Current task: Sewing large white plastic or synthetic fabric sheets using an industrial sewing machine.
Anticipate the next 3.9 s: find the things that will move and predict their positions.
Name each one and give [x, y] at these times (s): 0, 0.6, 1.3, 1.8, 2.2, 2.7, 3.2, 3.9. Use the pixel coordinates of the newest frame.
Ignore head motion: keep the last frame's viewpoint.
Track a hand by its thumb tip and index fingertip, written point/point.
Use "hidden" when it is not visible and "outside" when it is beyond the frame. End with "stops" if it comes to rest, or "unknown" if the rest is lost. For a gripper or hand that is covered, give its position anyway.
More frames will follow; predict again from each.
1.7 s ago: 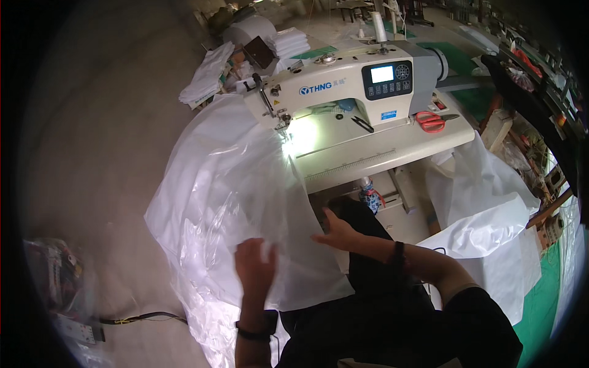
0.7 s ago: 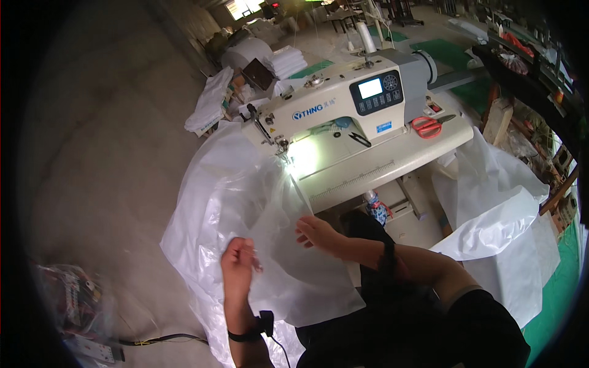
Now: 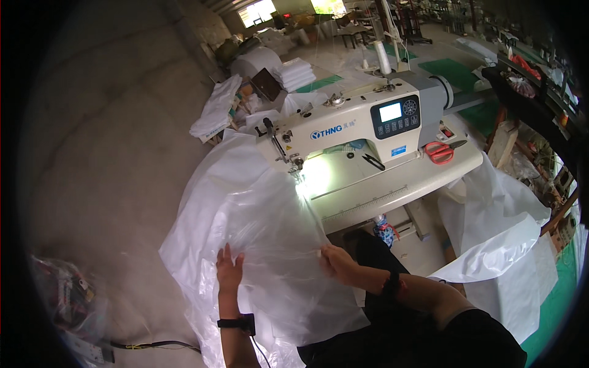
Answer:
large translucent white plastic sheet: [247, 239] [246, 240] [249, 237] [245, 236] [244, 237] [244, 237] [249, 230] [249, 225]
left hand: [241, 256]/[227, 245] [281, 226]/[280, 219] [320, 229]/[317, 229] [298, 204]/[301, 195] [299, 207]/[303, 197] [304, 211]/[305, 202] [264, 242]/[257, 229] [237, 211]/[231, 206]
right hand: [321, 249]/[319, 255] [323, 236]/[335, 233] [320, 220]/[324, 224] [316, 228]/[324, 215] [320, 230]/[322, 216] [319, 227]/[318, 212] [322, 230]/[317, 214] [308, 201]/[309, 197]

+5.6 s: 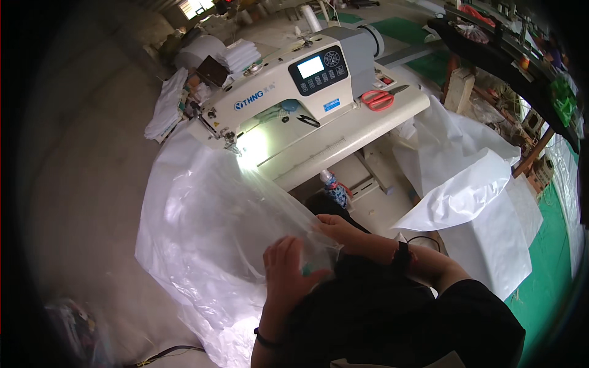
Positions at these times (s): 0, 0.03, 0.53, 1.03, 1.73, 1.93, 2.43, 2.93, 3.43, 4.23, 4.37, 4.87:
large translucent white plastic sheet: [216, 235] [216, 235] [217, 235] [216, 236] [209, 226] [203, 225] [196, 213] [192, 208] [189, 208] [186, 196] stops
left hand: [314, 259]/[304, 250] [314, 257]/[305, 249] [306, 262]/[302, 257] [335, 254]/[337, 247] [230, 298]/[224, 291] [211, 306]/[198, 294] [196, 274]/[178, 259] [189, 242]/[181, 230] [187, 216]/[181, 209] [248, 177]/[245, 170] [243, 170]/[240, 169] [237, 169]/[236, 164]
right hand: [313, 224]/[307, 228] [312, 225]/[306, 228] [314, 221]/[308, 224] [317, 218]/[312, 225] [317, 254]/[308, 239] [304, 263]/[295, 248] [282, 231]/[273, 221] [263, 198]/[266, 195] [254, 177]/[255, 174] [259, 171]/[253, 172] [254, 173]/[252, 170] [249, 164]/[252, 163]

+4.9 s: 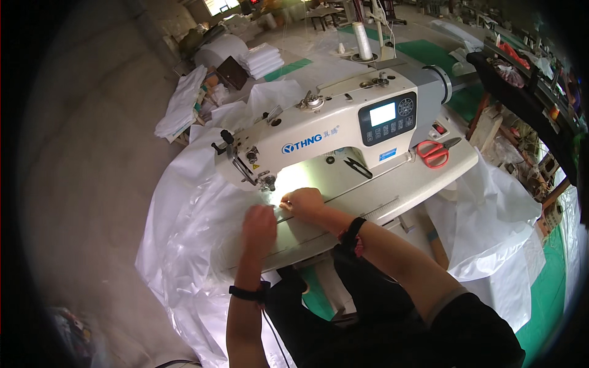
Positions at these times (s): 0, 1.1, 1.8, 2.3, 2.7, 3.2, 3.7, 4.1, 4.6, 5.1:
large translucent white plastic sheet: [201, 235] [196, 237] [198, 241] [196, 240] [205, 202] [216, 229] [244, 275] [240, 261] [222, 293] [222, 296]
left hand: [270, 213]/[269, 208] [273, 205]/[267, 208] [271, 214]/[275, 205] [268, 209]/[271, 200] [204, 226]/[204, 223] [302, 282]/[297, 274] [235, 244]/[225, 228] [225, 251]/[211, 244] [172, 322]/[167, 317] [245, 264]/[228, 252]
right hand: [282, 206]/[285, 204] [285, 202]/[287, 199] [290, 209]/[287, 205] [290, 206]/[288, 203] [288, 205]/[287, 202] [285, 323]/[276, 320] [365, 299]/[354, 293] [360, 292]/[356, 285] [298, 294]/[298, 292] [315, 318]/[308, 308]

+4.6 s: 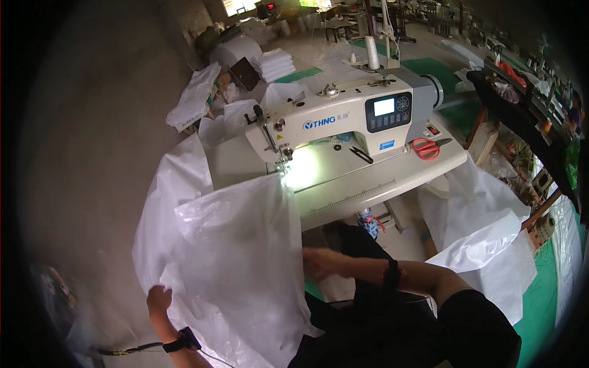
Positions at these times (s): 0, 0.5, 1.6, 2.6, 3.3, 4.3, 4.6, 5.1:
large translucent white plastic sheet: [225, 262] [226, 263] [226, 259] [224, 239] [234, 259] [234, 282] [230, 269] [235, 262]
left hand: [168, 291]/[163, 287] [252, 234]/[236, 223] [283, 239]/[281, 238] [228, 207]/[219, 200] [332, 298]/[324, 298] [308, 333]/[299, 336] [291, 313]/[282, 322] [292, 316]/[290, 326]
right hand: [301, 262]/[300, 264] [314, 292]/[307, 283] [313, 237]/[310, 218] [301, 217]/[307, 206] [318, 275]/[317, 271] [302, 319]/[288, 314] [308, 322]/[295, 320] [309, 265]/[317, 264]

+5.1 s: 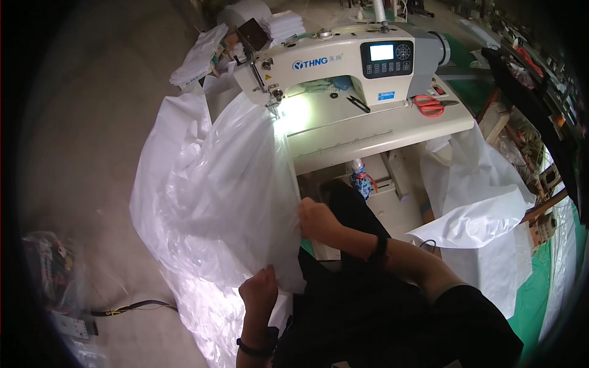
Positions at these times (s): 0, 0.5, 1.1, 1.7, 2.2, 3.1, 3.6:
large translucent white plastic sheet: [216, 207] [218, 203] [221, 200] [218, 191] [216, 181] [222, 191] [225, 194]
left hand: [271, 270]/[269, 281] [273, 257]/[261, 268] [301, 226]/[298, 228] [227, 212]/[214, 201] [226, 193]/[214, 178] [281, 206]/[269, 197] [307, 211]/[303, 212]
right hand: [293, 215]/[303, 215] [292, 207]/[297, 205] [298, 190]/[304, 183] [293, 189]/[286, 164] [283, 150]/[284, 145] [307, 206]/[304, 211] [300, 185]/[299, 188]

